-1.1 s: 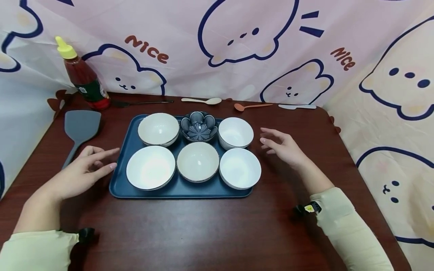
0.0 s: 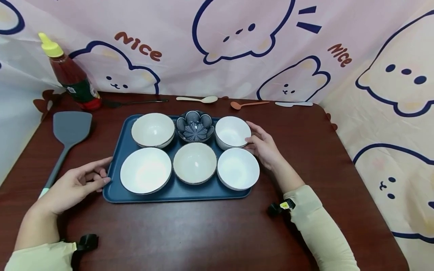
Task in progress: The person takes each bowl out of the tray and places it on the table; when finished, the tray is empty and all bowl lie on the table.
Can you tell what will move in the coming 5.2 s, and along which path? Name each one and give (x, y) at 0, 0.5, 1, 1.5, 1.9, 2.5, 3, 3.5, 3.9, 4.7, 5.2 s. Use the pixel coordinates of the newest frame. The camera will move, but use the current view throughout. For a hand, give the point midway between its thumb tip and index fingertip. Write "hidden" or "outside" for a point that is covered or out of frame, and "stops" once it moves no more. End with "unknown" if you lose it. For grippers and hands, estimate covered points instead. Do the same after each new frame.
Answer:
white ribbed bowl with dark rim: (233, 133) (237, 129) (258, 117) (258, 120) stops
white textured bowl: (238, 169) (238, 169) (238, 169) (238, 169) (238, 169) (238, 169) (238, 169) (238, 170) (238, 169) (257, 159) (277, 150)
right hand: (242, 130) (246, 126) (267, 117) (267, 119) (267, 121) (274, 126) (258, 146) (246, 161) (246, 161) (267, 152) (289, 146)

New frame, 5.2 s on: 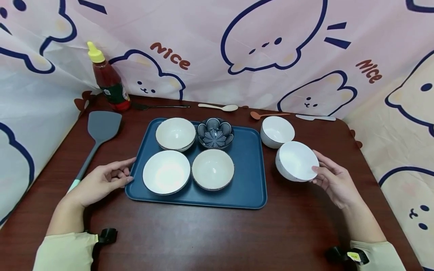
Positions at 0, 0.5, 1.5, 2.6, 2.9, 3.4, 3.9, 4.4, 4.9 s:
white textured bowl: (297, 162) (311, 153) (312, 138) stops
right hand: (309, 159) (324, 153) (323, 137) (328, 141) (325, 141) (303, 139) (269, 138) (244, 134) (230, 132)

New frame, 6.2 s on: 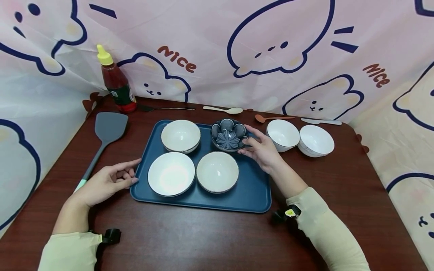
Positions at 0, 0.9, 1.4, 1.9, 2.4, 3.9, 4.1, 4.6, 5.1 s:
dark blue flower-patterned bowl: (229, 135) (253, 149) (267, 160) (282, 167) (289, 166) (286, 161) stops
right hand: (240, 132) (265, 147) (279, 157) (293, 161) (300, 163) (304, 161) (300, 159) (273, 158) (246, 158)

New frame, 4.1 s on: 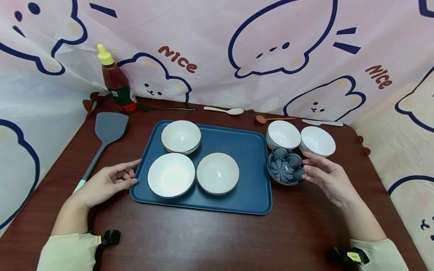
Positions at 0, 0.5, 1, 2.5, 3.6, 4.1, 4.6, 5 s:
beige bowl with brown rim: (218, 174) (218, 174) (218, 174) (222, 175) (266, 172) (295, 177) (319, 171) (331, 171)
right hand: (301, 160) (274, 160) (247, 159) (231, 166) (278, 165) (308, 170) (333, 167) (343, 169)

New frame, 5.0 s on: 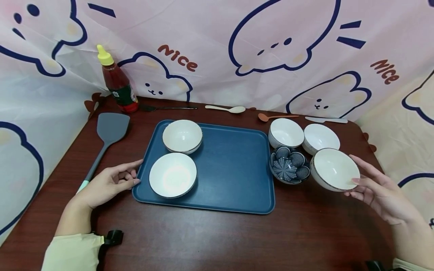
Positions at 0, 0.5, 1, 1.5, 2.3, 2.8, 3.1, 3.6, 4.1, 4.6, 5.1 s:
right hand: (347, 167) (346, 170) (342, 172) (342, 173) (344, 170) (320, 161) (293, 159) (250, 154) (221, 142) (198, 133) (191, 130)

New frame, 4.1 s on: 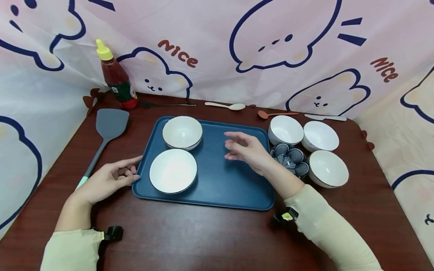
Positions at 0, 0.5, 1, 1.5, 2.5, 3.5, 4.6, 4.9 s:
cream bowl with speckled rim: (182, 133) (182, 133) (183, 133) (194, 132) (229, 153) (273, 186) (297, 205) (295, 205)
right hand: (221, 139) (198, 129) (191, 127) (203, 127) (239, 146) (283, 176) (303, 191) (302, 192)

